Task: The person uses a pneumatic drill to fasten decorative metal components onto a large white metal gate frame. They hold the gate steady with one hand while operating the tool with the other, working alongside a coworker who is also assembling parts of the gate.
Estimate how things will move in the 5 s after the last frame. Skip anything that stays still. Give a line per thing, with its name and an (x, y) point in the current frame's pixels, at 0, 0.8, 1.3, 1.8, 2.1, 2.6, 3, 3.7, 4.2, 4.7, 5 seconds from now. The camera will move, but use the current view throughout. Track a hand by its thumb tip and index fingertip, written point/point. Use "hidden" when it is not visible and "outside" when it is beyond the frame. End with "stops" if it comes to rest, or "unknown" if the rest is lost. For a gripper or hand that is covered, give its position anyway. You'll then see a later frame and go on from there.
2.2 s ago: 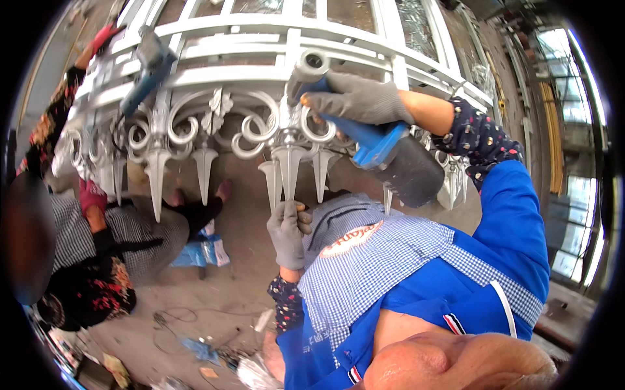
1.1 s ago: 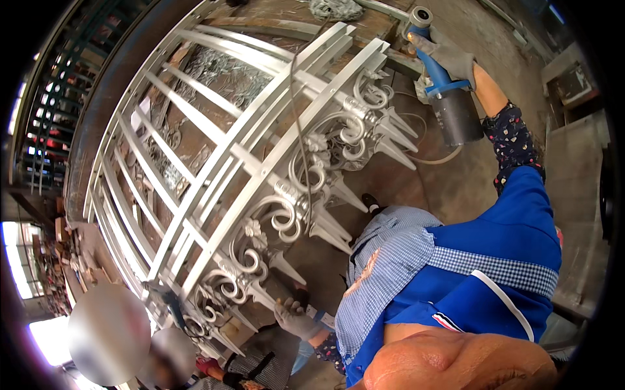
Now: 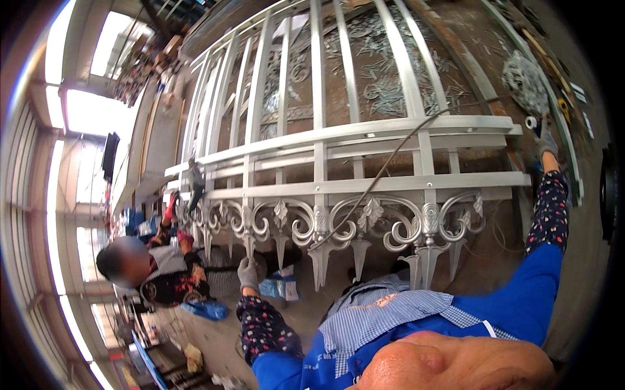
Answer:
blue and black pneumatic rivet gun: (539, 141) (529, 122) (536, 145) (531, 154) stops
right hand: (536, 129)/(545, 111) (529, 120)/(531, 107) (535, 116)/(538, 109) (486, 174)/(486, 158) (413, 205)/(421, 176) (410, 199)/(417, 168) (413, 196)/(419, 167) (414, 197)/(420, 167) (413, 197)/(419, 168) (415, 195)/(419, 166) (418, 193)/(420, 165)

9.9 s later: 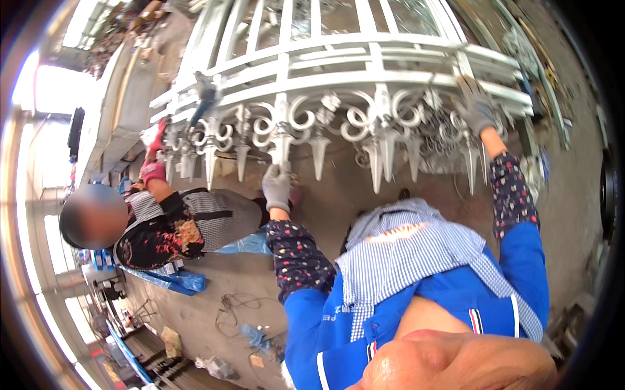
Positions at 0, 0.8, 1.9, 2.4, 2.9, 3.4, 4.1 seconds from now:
left hand: (288, 162)/(287, 169) (292, 160)/(291, 165) (220, 170)/(208, 165) (221, 166)/(218, 169) (220, 163)/(222, 166) (217, 159)/(220, 166) (218, 161)/(217, 167)
right hand: (458, 101)/(460, 78) (462, 99)/(463, 77) (419, 104)/(420, 84) (283, 87)/(286, 73) (274, 95)/(282, 86) (256, 99)/(263, 88) (247, 101)/(261, 92)

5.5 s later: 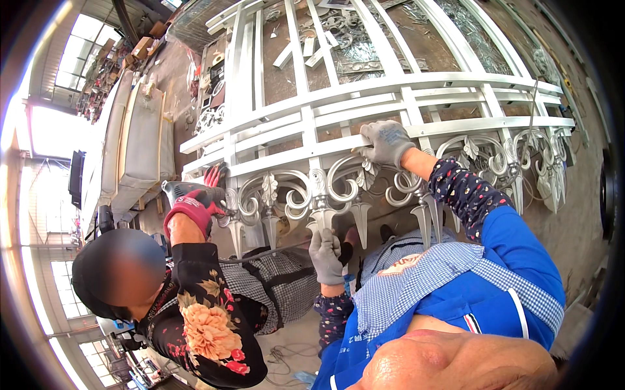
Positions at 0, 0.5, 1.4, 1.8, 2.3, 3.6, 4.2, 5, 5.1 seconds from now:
left hand: (326, 228)/(333, 233) (327, 228)/(333, 233) (326, 226)/(334, 232) (327, 228)/(335, 233) (326, 228)/(334, 233) (309, 248)/(316, 251) (322, 259)/(318, 250) (325, 257)/(323, 259) (321, 255)/(321, 256)
right hand: (359, 150)/(370, 138) (359, 150)/(371, 140) (361, 148)/(371, 137) (360, 149)/(370, 135) (360, 151)/(369, 136) (415, 55)/(412, 51) (388, 46)/(384, 39) (384, 57)/(383, 48) (396, 57)/(397, 48)

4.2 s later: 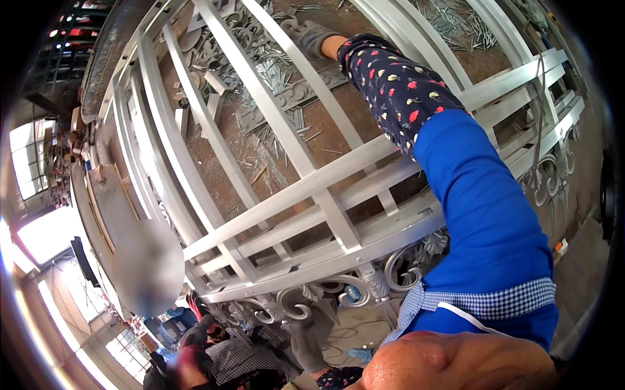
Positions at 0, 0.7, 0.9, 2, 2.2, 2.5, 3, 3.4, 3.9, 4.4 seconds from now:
left hand: (310, 335)/(304, 329) (310, 337)/(310, 335) (307, 335)/(308, 334) (304, 322)/(315, 322) (305, 322)/(317, 322) (305, 321)/(316, 321) (304, 320)/(315, 319) (307, 319)/(311, 316) (309, 327)/(304, 321) (301, 332)/(313, 331)
right hand: (293, 47)/(284, 39) (294, 62)/(289, 47) (310, 54)/(307, 38) (250, 280)/(251, 272) (262, 281)/(256, 279) (267, 278)/(258, 277) (282, 261)/(265, 252) (275, 231)/(265, 219) (336, 44)/(330, 38) (333, 36)/(329, 31)

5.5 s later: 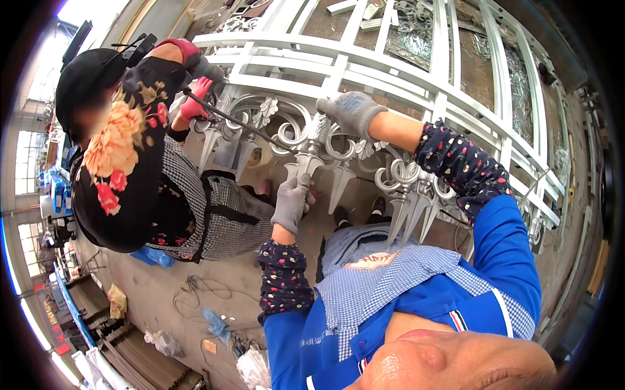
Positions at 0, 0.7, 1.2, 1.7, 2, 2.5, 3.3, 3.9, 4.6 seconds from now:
blue and black pneumatic rivet gun: hidden hidden hidden (555, 213) (555, 213) (555, 213) (550, 204) (537, 244) (475, 343)
left hand: (306, 173)/(312, 184) (307, 170)/(311, 183) (305, 169)/(309, 183) (300, 167)/(304, 175) (300, 162)/(302, 168) (329, 128)/(308, 133) (256, 192)/(234, 203) (346, 195)/(334, 188) (465, 339)/(483, 307)
right hand: (340, 116)/(327, 112) (316, 126)/(319, 124) (323, 123)/(316, 115) (447, 186)/(455, 163) (527, 230)/(531, 225) (545, 221)/(546, 231) (545, 206)/(545, 208) (540, 262)/(534, 251) (474, 342)/(461, 326)

